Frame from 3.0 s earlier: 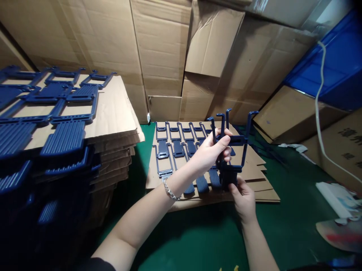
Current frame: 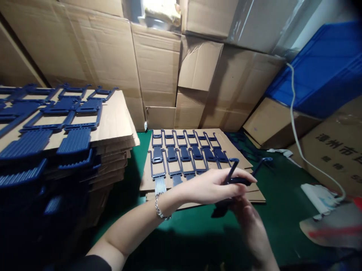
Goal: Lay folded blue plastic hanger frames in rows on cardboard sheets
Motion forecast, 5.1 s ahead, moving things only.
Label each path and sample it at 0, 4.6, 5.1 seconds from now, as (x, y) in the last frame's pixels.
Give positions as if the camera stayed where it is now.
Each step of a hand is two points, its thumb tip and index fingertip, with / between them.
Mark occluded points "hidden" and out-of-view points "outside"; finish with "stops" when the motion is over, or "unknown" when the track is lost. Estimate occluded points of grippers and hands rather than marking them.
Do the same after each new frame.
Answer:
cardboard sheet with rows of blue hanger frames: (193, 156) outside outside
right hand: (240, 199)/(232, 189) (142, 104)/(138, 102) (129, 120)/(126, 118)

